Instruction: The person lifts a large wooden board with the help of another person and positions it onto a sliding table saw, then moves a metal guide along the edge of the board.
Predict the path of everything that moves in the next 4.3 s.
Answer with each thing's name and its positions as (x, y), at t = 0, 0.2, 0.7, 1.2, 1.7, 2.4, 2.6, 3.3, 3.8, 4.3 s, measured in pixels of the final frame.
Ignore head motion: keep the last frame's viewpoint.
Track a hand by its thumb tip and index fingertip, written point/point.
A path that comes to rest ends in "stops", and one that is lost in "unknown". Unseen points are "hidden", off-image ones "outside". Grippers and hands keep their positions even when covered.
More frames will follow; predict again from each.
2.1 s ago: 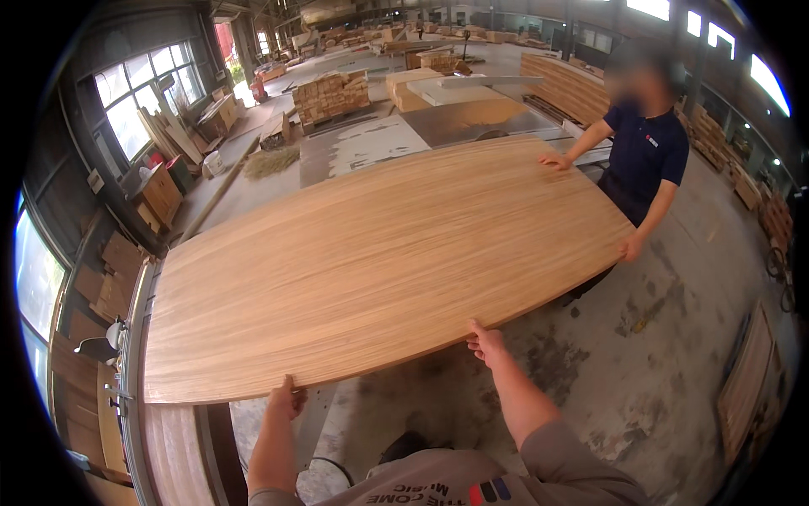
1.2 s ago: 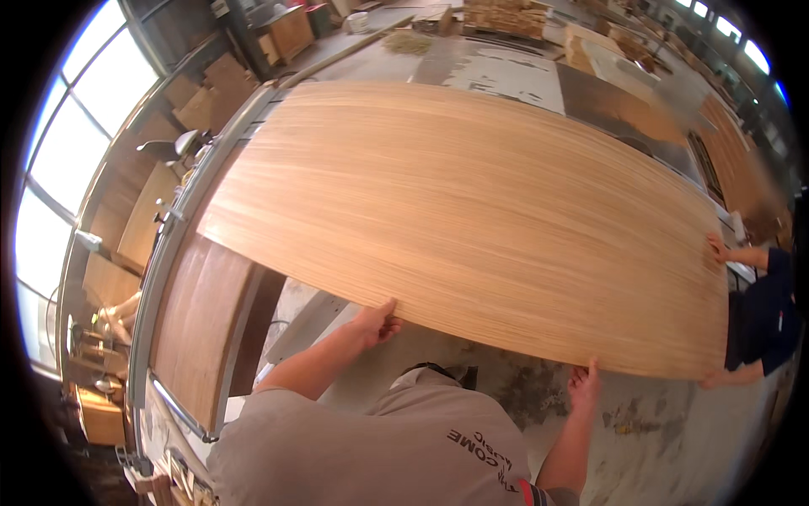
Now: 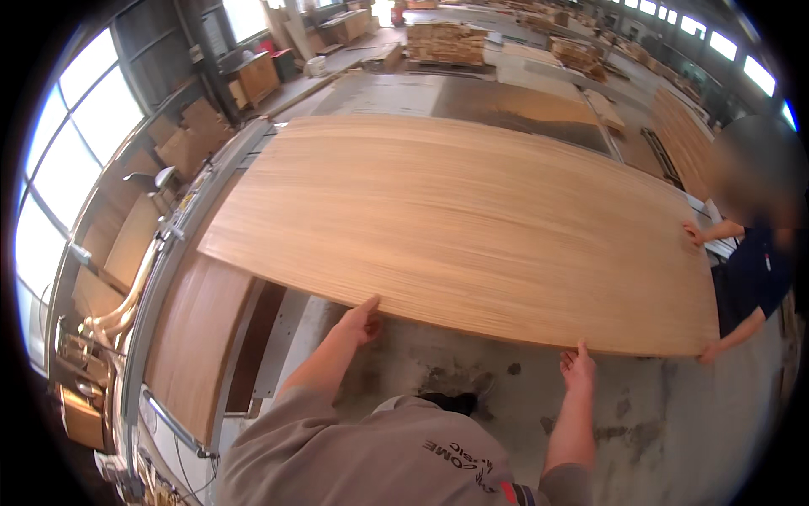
large wooden board: (461, 228) (465, 225) (451, 227) (425, 248) (422, 249) (319, 241) (363, 244) (407, 254) (411, 247) (388, 249)
metal guide rail with end stop: (164, 266) (164, 266) (164, 266) (164, 266) (164, 266) (164, 266) (164, 266) (202, 233) (149, 361) (149, 361)
left hand: (374, 297)/(374, 305) (334, 285)/(338, 290) (328, 289)/(334, 292) (318, 336)/(331, 339) (312, 348)/(317, 358) (198, 289)/(202, 292) (194, 261)/(195, 265) (167, 222)/(169, 230) (223, 314)/(213, 309) (226, 318)/(216, 317)
right hand: (583, 338)/(574, 345) (585, 345)/(575, 354) (582, 355)/(573, 357) (584, 384)/(574, 383) (525, 373)/(520, 376) (443, 357)/(442, 357) (447, 360)/(443, 362) (459, 384)/(453, 385) (502, 351)/(496, 358) (430, 353)/(428, 352)

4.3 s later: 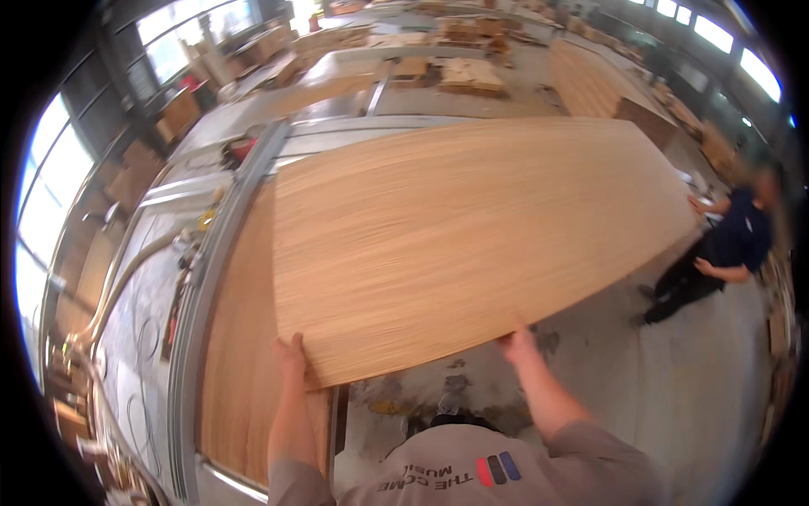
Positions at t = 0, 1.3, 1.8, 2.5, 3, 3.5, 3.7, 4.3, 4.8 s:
large wooden board: (474, 234) (498, 306) (489, 332) (495, 374) (472, 448) (420, 471) (396, 481) (353, 480) (349, 480)
metal guide rail with end stop: (196, 310) (196, 310) (196, 310) (196, 310) (196, 310) (196, 310) (196, 310) outside outside
left hand: (300, 333)/(281, 336) (343, 452)/(349, 464) (379, 491)/(379, 491) (410, 500)/(410, 491) outside outside unknown
right hand: (516, 313)/(509, 315) (532, 370)/(524, 368) (558, 396)/(545, 395) (444, 492)/(439, 479) outside outside outside outside outside

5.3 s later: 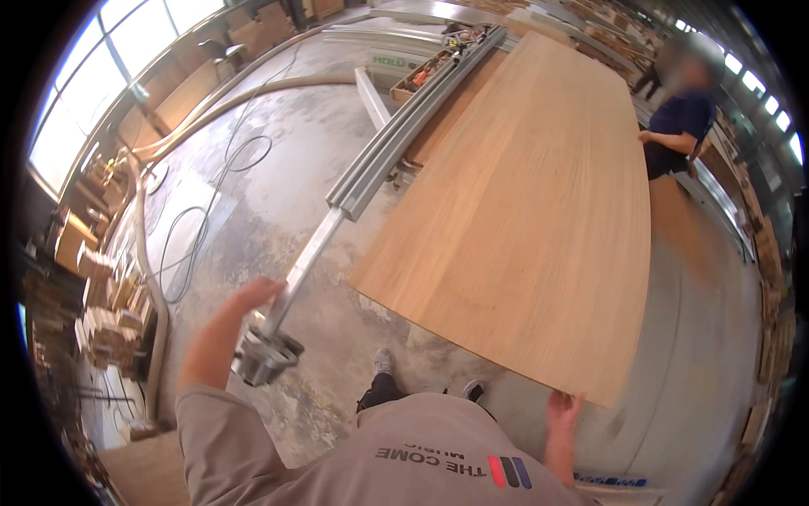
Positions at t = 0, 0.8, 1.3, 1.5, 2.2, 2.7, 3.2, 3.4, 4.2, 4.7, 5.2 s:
large wooden board: (546, 196) (519, 206) (484, 246) (474, 257) (463, 274) (462, 277) (460, 283) (458, 282) (466, 296) (466, 291) (466, 288)
metal guide rail with end stop: (363, 180) (372, 187) (360, 210) (353, 222) (342, 241) (342, 243) (343, 244) (341, 240) (341, 243) (343, 239) (340, 248)
left hand: (285, 284)/(274, 292) (314, 288)/(312, 292) (316, 285)/(324, 295) (314, 284)/(326, 299) (314, 289)/(323, 308) stops
right hand: (584, 392)/(569, 386) (502, 347)/(493, 346) (495, 377)/(486, 372) (487, 386)/(479, 382) (473, 401)/(465, 399) (468, 406)/(462, 402) (465, 408)/(459, 403) (464, 407)/(458, 402) (503, 424)/(496, 417) stops

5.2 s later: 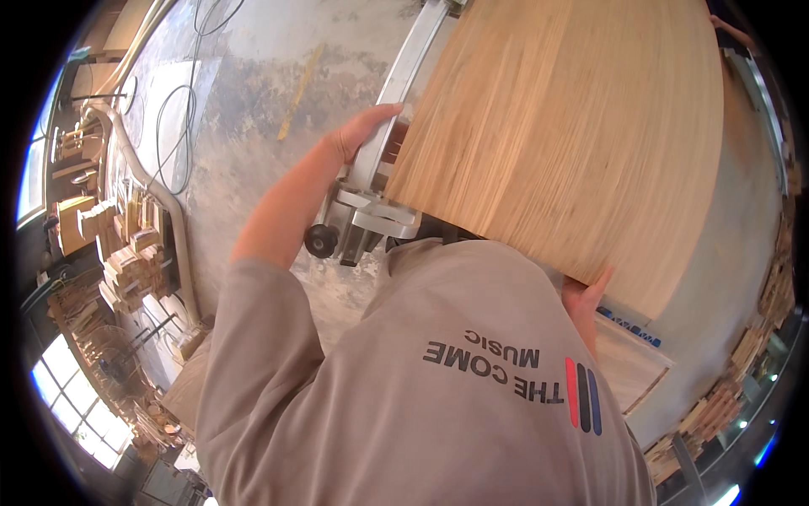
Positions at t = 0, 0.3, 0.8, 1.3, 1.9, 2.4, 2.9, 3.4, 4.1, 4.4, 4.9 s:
large wooden board: (579, 108) (589, 88) (607, 41) (624, 42) stops
metal guide rail with end stop: (417, 51) (434, 21) outside outside stops
left hand: (400, 106)/(411, 132) (398, 104)/(411, 128) (397, 114)/(404, 136) (344, 125)/(326, 134) (286, 218)/(298, 218) (290, 222)/(298, 208) (291, 225)/(301, 210) stops
right hand: (616, 267)/(600, 252) (624, 278)/(609, 259) (638, 303)/(636, 326) (657, 277)/(650, 282) (662, 268)/(649, 269) stops

